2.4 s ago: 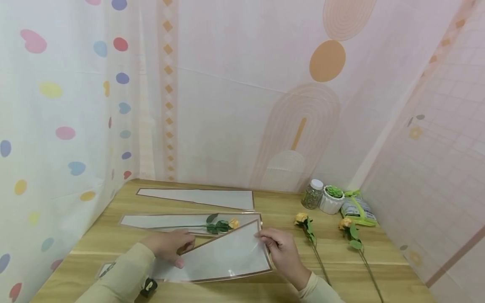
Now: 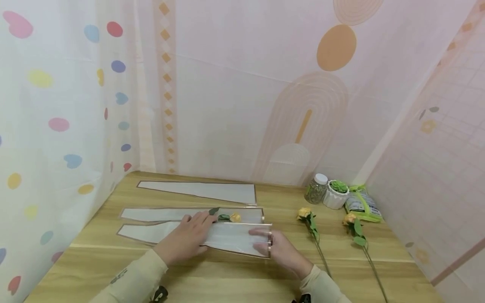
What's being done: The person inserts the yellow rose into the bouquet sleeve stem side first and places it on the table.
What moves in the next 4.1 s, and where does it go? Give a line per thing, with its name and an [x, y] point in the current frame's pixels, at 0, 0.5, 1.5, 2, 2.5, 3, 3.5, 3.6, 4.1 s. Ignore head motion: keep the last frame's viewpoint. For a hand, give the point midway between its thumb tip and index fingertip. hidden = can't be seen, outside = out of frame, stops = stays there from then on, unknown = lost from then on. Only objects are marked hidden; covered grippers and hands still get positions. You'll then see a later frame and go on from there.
clear bouquet sleeve with gold trim: [201, 236] [198, 233] [190, 231] [185, 228] [185, 228] [185, 228] [185, 228] [185, 228] hidden
yellow rose with stem: [314, 233] [314, 233] [314, 233] [314, 233] [314, 233] [318, 233] [327, 225] [330, 225] hidden
left hand: [203, 230] [218, 230] [222, 232] [219, 228] stops
right hand: [238, 238] [238, 237] [242, 232] [271, 213] [300, 227] [302, 229] [303, 217] [304, 215] unknown

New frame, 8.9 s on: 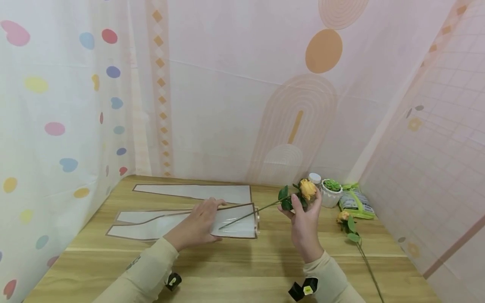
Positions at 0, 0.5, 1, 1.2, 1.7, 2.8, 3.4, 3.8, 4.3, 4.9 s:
yellow rose with stem: [277, 203] [268, 203] [263, 206] [259, 206] [253, 207] [249, 210] [246, 211] [244, 212] stops
left hand: [213, 220] [210, 217] [209, 215] stops
right hand: [293, 188] [290, 191] [285, 195] [282, 195] [275, 196] [269, 200] [266, 202] [264, 203] stops

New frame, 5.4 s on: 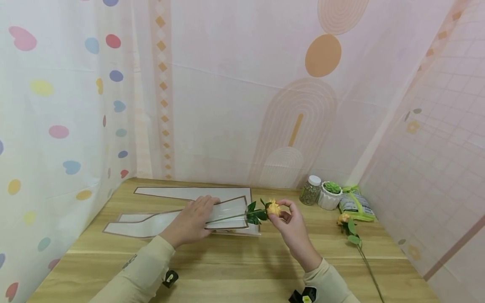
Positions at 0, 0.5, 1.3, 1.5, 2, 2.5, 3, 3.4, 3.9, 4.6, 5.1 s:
yellow rose with stem: [240, 215] [239, 216] [234, 217] [232, 218] [229, 216] [227, 217] [225, 218] [225, 218] [224, 219] [224, 224] [225, 226]
right hand: [261, 208] [260, 208] [256, 215] [255, 215] [255, 214] [253, 213] [250, 214] stops

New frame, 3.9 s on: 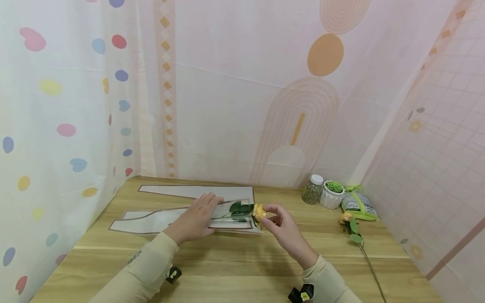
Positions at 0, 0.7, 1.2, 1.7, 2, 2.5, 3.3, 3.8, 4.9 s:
yellow rose with stem: [227, 216] [226, 221] [227, 224] [225, 223] [224, 222] [224, 221] [222, 222] [219, 222] [217, 222]
right hand: [251, 213] [251, 213] [251, 213] [248, 217] [248, 218] [246, 217] [245, 220] [243, 222] [237, 222]

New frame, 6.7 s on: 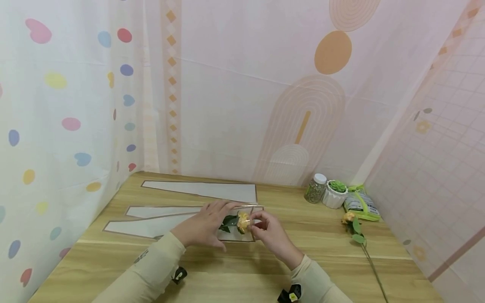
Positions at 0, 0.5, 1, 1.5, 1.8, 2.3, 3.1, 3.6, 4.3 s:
clear bouquet sleeve with gold trim: [182, 225] [183, 226] [182, 228] [184, 228] [185, 228] [186, 229] [186, 230] [190, 239] [195, 244]
yellow rose with stem: [223, 225] [233, 226] [234, 229] [233, 234] [233, 235] [232, 240] [228, 236] [210, 240] [212, 244]
left hand: [226, 225] [232, 228] [232, 224] [233, 225] [234, 227] [237, 229] [228, 231] [202, 239] [183, 242]
right hand: [237, 223] [236, 223] [235, 223] [238, 231] [235, 232] [234, 243] [231, 233] [238, 240] [250, 247]

